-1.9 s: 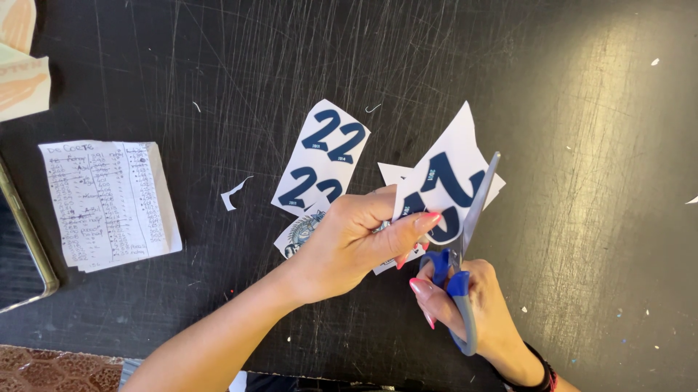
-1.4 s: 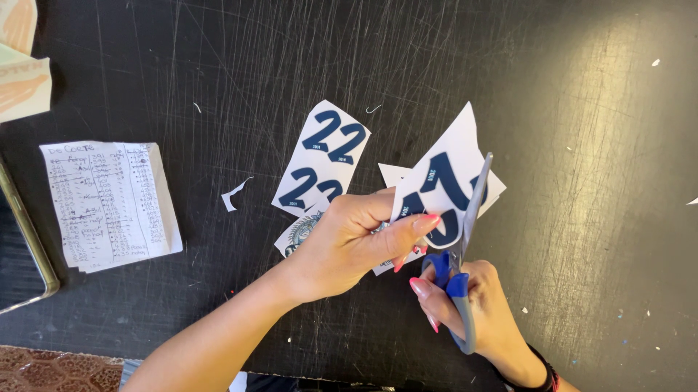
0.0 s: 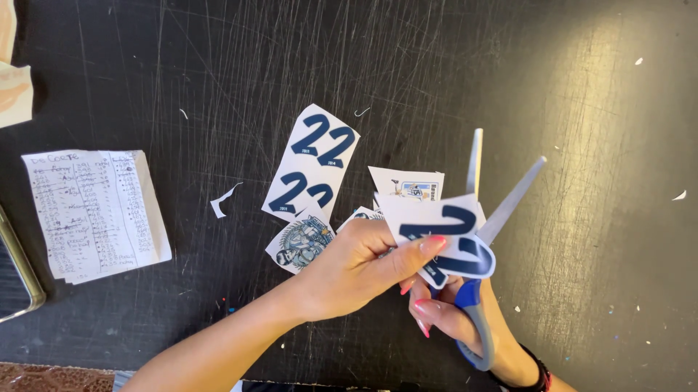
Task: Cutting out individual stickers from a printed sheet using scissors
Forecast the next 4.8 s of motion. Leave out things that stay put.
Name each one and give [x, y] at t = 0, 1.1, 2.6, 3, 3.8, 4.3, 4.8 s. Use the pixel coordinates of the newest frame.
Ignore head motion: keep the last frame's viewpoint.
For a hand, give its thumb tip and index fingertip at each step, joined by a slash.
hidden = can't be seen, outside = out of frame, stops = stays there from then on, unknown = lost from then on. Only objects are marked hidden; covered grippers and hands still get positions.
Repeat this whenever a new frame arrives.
blue and grey scissors: [476, 261] [456, 268] [459, 272] [450, 272] [458, 283] [450, 275] [457, 274]
white sticker with a single navy number 22: [443, 242] [405, 211] [404, 217] [400, 221] [414, 249] [407, 233] [419, 235]
left hand: [435, 246]/[438, 287] [392, 223]/[384, 246] [389, 231]/[358, 248] [395, 225]/[388, 248] [411, 254]/[419, 270] [405, 230]/[355, 253] [413, 241]/[428, 256]
right hand: [416, 300]/[410, 290] [424, 310]/[453, 320] [426, 301]/[468, 319] [419, 308]/[456, 324] [438, 336]/[429, 315] [418, 318]/[440, 323] [421, 321]/[438, 331]

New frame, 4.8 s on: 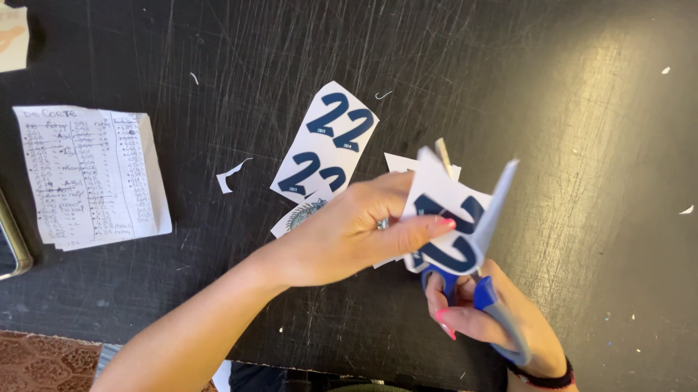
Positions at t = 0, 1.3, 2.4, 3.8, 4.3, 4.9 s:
blue and grey scissors: [473, 270] [484, 254] [482, 248] [486, 238] [610, 255] [642, 234]
white sticker with a single navy number 22: [447, 226] [464, 243] [457, 215] [439, 191] [454, 228] [442, 208]
left hand: [443, 232]/[452, 249] [467, 252]/[467, 280] [444, 220]/[440, 250] [427, 195]/[429, 212] [442, 225]/[421, 257] [430, 209]/[414, 240]
right hand: [434, 314]/[448, 325] [425, 274]/[435, 286] [429, 271]/[441, 295] [439, 276]/[433, 281] [495, 245]/[501, 214] [585, 259]/[535, 228]

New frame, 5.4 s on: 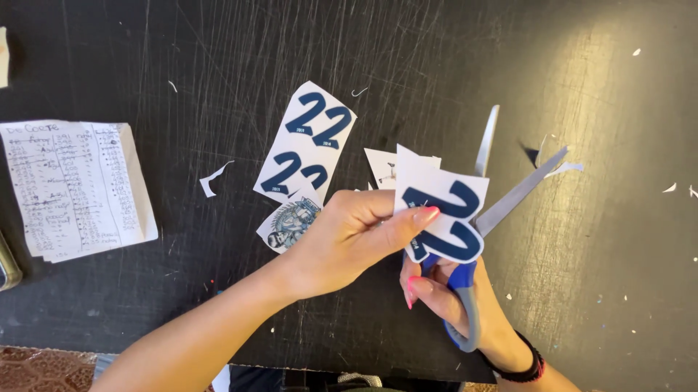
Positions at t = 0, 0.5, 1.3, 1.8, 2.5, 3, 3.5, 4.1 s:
blue and grey scissors: [469, 242] [477, 243] [478, 243] [474, 240] [464, 241] [455, 243] [450, 243] [447, 244]
white sticker with a single navy number 22: [441, 216] [445, 223] [445, 220] [442, 208] [434, 197] [423, 191] [417, 191] [416, 191]
left hand: [431, 217]/[415, 266] [431, 225]/[429, 272] [429, 226]/[435, 265] [425, 213]/[443, 217] [413, 199]/[425, 215] [407, 190]/[404, 215] [403, 189]/[398, 212] [402, 189]/[398, 205]
right hand: [410, 278]/[415, 295] [414, 272]/[419, 286] [416, 261]/[422, 286] [416, 261]/[431, 295] [409, 262]/[431, 298] [403, 264]/[431, 308] stops

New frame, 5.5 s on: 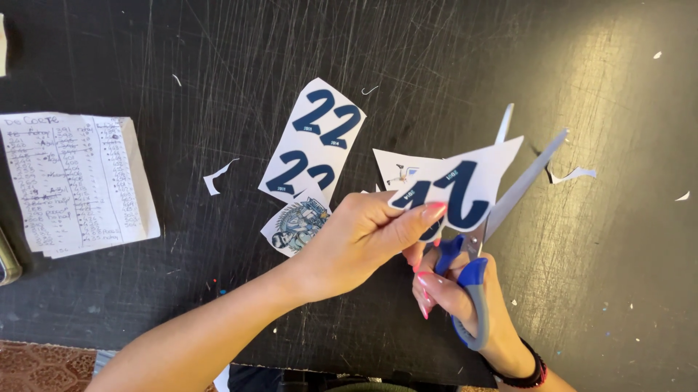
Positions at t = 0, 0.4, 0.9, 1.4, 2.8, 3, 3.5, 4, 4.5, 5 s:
blue and grey scissors: [474, 243] [477, 242] [463, 244] [442, 254] [429, 256] [431, 255] [447, 256] [446, 257] [462, 264] [470, 262]
white sticker with a single navy number 22: [449, 196] [448, 200] [440, 185] [429, 185] [420, 186] [421, 185] [432, 203] [429, 203] [438, 223] [450, 227]
left hand: [436, 214]/[416, 274] [437, 218]/[408, 270] [419, 190]/[382, 228] [405, 179]/[405, 200] [399, 177]/[402, 192] [403, 178]/[403, 195] [421, 197]/[390, 232] [421, 198]/[383, 231] [438, 229]/[395, 270] [445, 237]/[412, 283]
right hand: [419, 273]/[431, 303] [422, 268]/[429, 290] [412, 274]/[431, 310] [398, 285]/[426, 317] [392, 285]/[434, 327] [393, 290]/[430, 328] [407, 308]/[436, 329] [405, 299]/[432, 322] [436, 322]/[402, 292] [408, 291]/[420, 298]

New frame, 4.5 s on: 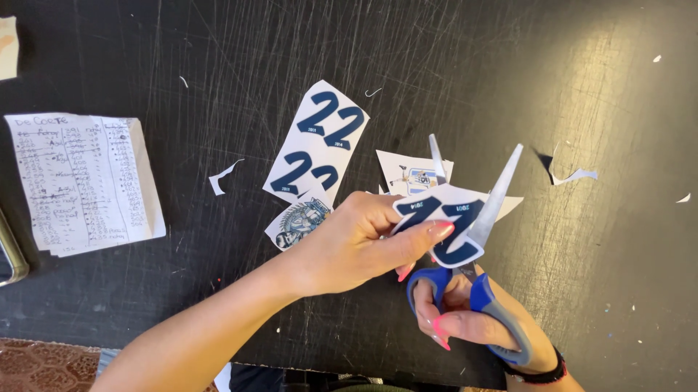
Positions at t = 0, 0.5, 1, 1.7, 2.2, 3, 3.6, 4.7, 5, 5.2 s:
blue and grey scissors: [466, 265] [473, 263] [473, 259] [479, 253] [480, 251] [474, 241] [469, 245] [454, 251] [439, 256] [436, 257]
white sticker with a single navy number 22: [443, 223] [455, 227] [455, 236] [459, 244] [459, 245] [434, 202] [428, 194] [413, 185] [399, 177] [399, 178]
left hand: [443, 229]/[400, 270] [450, 237]/[417, 283] [452, 248]/[439, 279] [454, 252]/[450, 282] [457, 252]/[446, 286] [432, 198]/[458, 215] [420, 191]/[439, 192] [405, 182]/[419, 185] [395, 167]/[408, 173] [394, 167]/[405, 177]
right hand: [440, 322]/[406, 293] [412, 292]/[424, 299] [408, 277]/[426, 290] [413, 276]/[419, 286] [411, 276]/[421, 292] [423, 274]/[438, 311] [423, 274]/[436, 302] [410, 275]/[445, 317] [401, 287]/[442, 328] [401, 289]/[441, 329]

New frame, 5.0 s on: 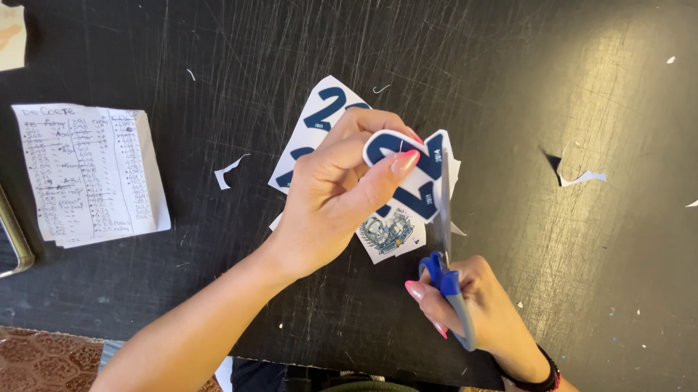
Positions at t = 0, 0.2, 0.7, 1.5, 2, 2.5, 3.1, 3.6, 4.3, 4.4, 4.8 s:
blue and grey scissors: [445, 255] [442, 255] [455, 252] [461, 256] [462, 259] [466, 261] [468, 260] [468, 258] [487, 256] stops
white sticker with a single navy number 22: [409, 174] [408, 175] [432, 163] [446, 188] [450, 194] [454, 198] [458, 202] [453, 203] [465, 234] stops
left hand: [405, 164]/[418, 170] [404, 163]/[414, 174] [426, 189]/[440, 192] [438, 204]/[408, 236] [439, 211]/[410, 242] [444, 218]/[414, 250] [448, 222]/[425, 255] [441, 211]/[453, 225] [456, 230]/[465, 260] [456, 232]/[460, 260] [458, 236]/[464, 264]
right hand: [406, 285]/[446, 327] [405, 287]/[445, 328] [410, 281]/[445, 321] [416, 297]/[426, 309] [411, 287]/[437, 318] [411, 288]/[433, 319] [414, 277]/[426, 310] [413, 281]/[427, 311] [420, 286]/[427, 296] [421, 282]/[428, 291] [432, 287]/[434, 282]

